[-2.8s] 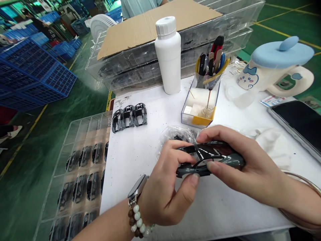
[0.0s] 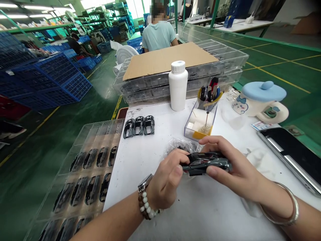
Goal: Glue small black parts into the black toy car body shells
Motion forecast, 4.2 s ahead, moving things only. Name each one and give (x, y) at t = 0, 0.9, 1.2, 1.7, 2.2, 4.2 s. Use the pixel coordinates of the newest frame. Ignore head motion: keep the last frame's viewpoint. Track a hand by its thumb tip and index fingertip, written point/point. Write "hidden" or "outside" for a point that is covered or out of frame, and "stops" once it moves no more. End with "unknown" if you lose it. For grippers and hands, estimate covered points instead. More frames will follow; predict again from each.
black toy car body shell: (205, 163) (201, 159) (182, 146) (197, 153) (198, 170) (190, 162)
left hand: (183, 168)/(192, 170) (183, 162)/(190, 163) (184, 163)/(182, 150) (200, 183)/(196, 173) (196, 177)/(190, 162) (195, 171)/(185, 170)
right hand: (205, 166)/(201, 144) (204, 151)/(201, 148) (206, 160)/(207, 149) (196, 168)/(192, 163) (212, 173)/(196, 163) unknown

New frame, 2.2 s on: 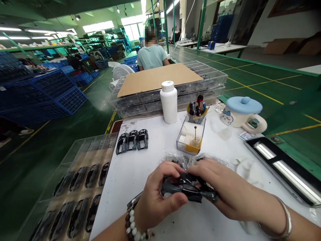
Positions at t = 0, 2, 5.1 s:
black toy car body shell: (189, 188) (182, 179) (182, 179)
left hand: (185, 197)/(180, 180) (187, 189)/(177, 188) (188, 186)/(180, 185)

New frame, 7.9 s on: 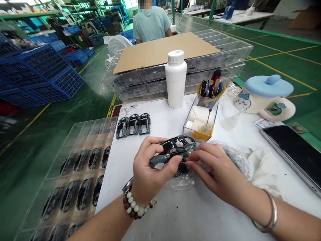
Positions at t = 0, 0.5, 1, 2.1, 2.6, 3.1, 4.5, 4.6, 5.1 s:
black toy car body shell: (173, 151) (171, 148) (168, 147) (169, 149) (180, 152) (183, 158) (183, 164) stops
small black plastic strip: hidden (194, 157) (197, 156) hidden (193, 171) (193, 167) (199, 176) stops
left hand: (177, 157)/(170, 158) (174, 154)/(167, 155) (172, 153)/(164, 154) (171, 153)/(167, 156) (188, 166)/(182, 157) (182, 168)/(181, 163) (189, 179)/(182, 170) (189, 178)/(182, 170) (189, 178)/(182, 173)
right hand: (191, 160)/(189, 163) (197, 162)/(209, 166) (201, 161)/(193, 153) (224, 153)/(226, 156) (199, 170)/(200, 175) (194, 167)/(200, 167) (204, 174)/(209, 180) stops

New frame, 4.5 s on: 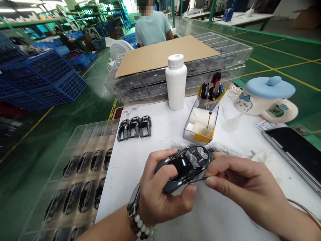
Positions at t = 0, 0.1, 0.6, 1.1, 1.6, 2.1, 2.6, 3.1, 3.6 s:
black toy car body shell: (184, 167) (184, 168) (184, 168) (184, 169) (193, 178) (194, 175) stops
left hand: (190, 183)/(182, 174) (189, 182)/(182, 173) (189, 182)/(183, 176) (186, 181)/(181, 182) (189, 190)/(188, 192) (189, 178)/(186, 191) (194, 185)/(202, 182) (196, 181)/(198, 182) (197, 189)/(198, 186)
right hand: (205, 178)/(210, 184) (206, 178)/(210, 184) (205, 176)/(210, 183) (202, 174)/(208, 182) (206, 189)/(200, 155) (204, 185)/(194, 161) (205, 183)/(194, 168) (207, 183)/(206, 176) (208, 191)/(210, 182)

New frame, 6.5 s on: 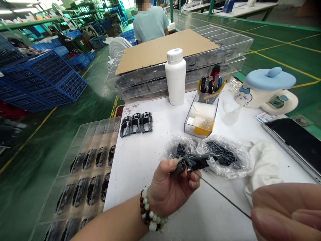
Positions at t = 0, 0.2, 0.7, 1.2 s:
black toy car body shell: (193, 163) (193, 164) (193, 158) (167, 152)
left hand: (178, 160)/(183, 177) (179, 160)/(183, 176) (182, 162)/(192, 158) (168, 163)/(168, 161)

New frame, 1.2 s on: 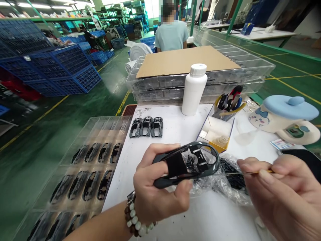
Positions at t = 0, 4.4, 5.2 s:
black toy car body shell: (186, 164) (196, 163) (205, 168)
left hand: (186, 176)/(187, 175) (186, 159)/(187, 171) (191, 163)/(192, 179)

